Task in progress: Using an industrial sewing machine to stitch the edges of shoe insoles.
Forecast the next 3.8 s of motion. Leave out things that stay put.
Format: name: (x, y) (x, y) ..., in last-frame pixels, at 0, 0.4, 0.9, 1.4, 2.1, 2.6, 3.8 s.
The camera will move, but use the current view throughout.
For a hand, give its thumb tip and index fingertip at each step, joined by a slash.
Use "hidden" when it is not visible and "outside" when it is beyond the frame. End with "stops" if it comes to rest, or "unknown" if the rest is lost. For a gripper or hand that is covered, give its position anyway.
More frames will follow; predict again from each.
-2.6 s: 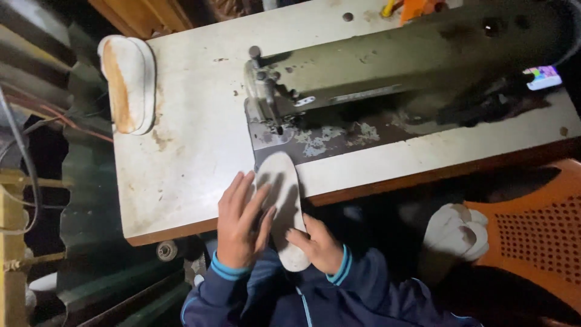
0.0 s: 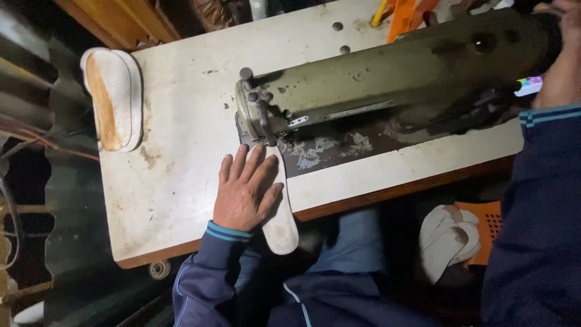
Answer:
white shoe insole: (274, 198) (274, 201) (275, 200) (274, 199) (269, 195) (273, 188) (265, 169)
sewing machine handwheel: (550, 36) (540, 44) (546, 42) (544, 40) (558, 44) (558, 44) hidden
left hand: (280, 186)/(273, 156) (279, 188)/(274, 158) (279, 194)/(271, 165) (278, 199)/(269, 169) (271, 194)/(265, 167) (272, 190)/(264, 166) (280, 223)/(262, 181)
right hand: (574, 18)/(556, 4) (558, 6)/(531, 12) (570, 10)/(541, 13) (568, 11)/(547, 6) outside (294, 191)/(289, 171) (289, 187)/(281, 165)

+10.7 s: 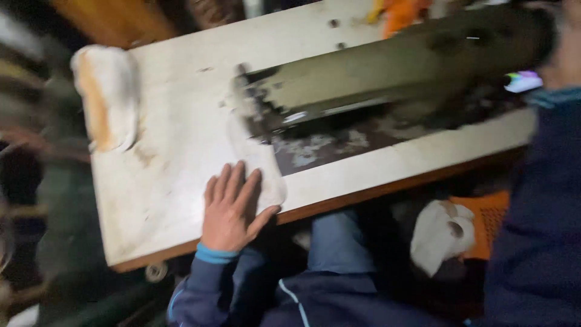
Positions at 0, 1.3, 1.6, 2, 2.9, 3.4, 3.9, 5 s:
sewing machine handwheel: hidden (556, 50) (544, 47) (545, 47) (536, 48) (531, 49) stops

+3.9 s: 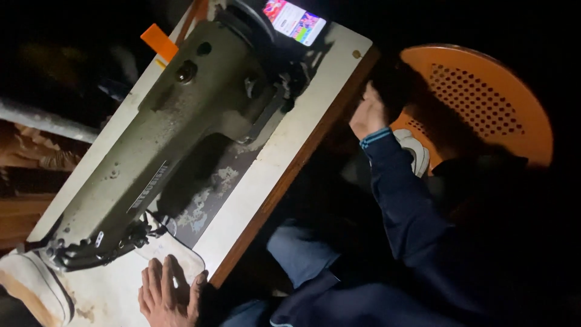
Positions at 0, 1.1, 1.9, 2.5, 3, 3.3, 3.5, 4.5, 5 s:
white shoe insole: (163, 250) (139, 267) hidden hidden hidden hidden hidden (120, 285) (140, 270)
left hand: (200, 278)/(167, 260) (185, 286)/(146, 271) outside/(129, 305) outside/(137, 320) outside/(122, 319) outside/(118, 316) outside/(115, 317) (162, 316)/(139, 301) (178, 297)/(148, 279)
right hand: (378, 85)/(369, 89) (305, 192)/(304, 196) outside outside outside outside outside outside (256, 306)/(246, 288)

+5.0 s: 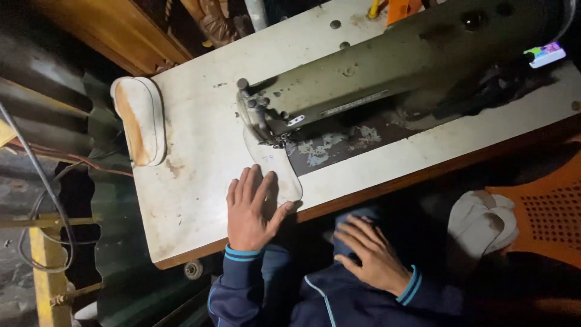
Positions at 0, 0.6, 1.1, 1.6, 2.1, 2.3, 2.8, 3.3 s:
right hand: (336, 256)/(334, 236) (339, 241)/(336, 227) (338, 237)/(336, 225) (339, 238)/(337, 225) (340, 238)/(336, 227) (339, 238)/(337, 227) (389, 217)/(381, 205) outside

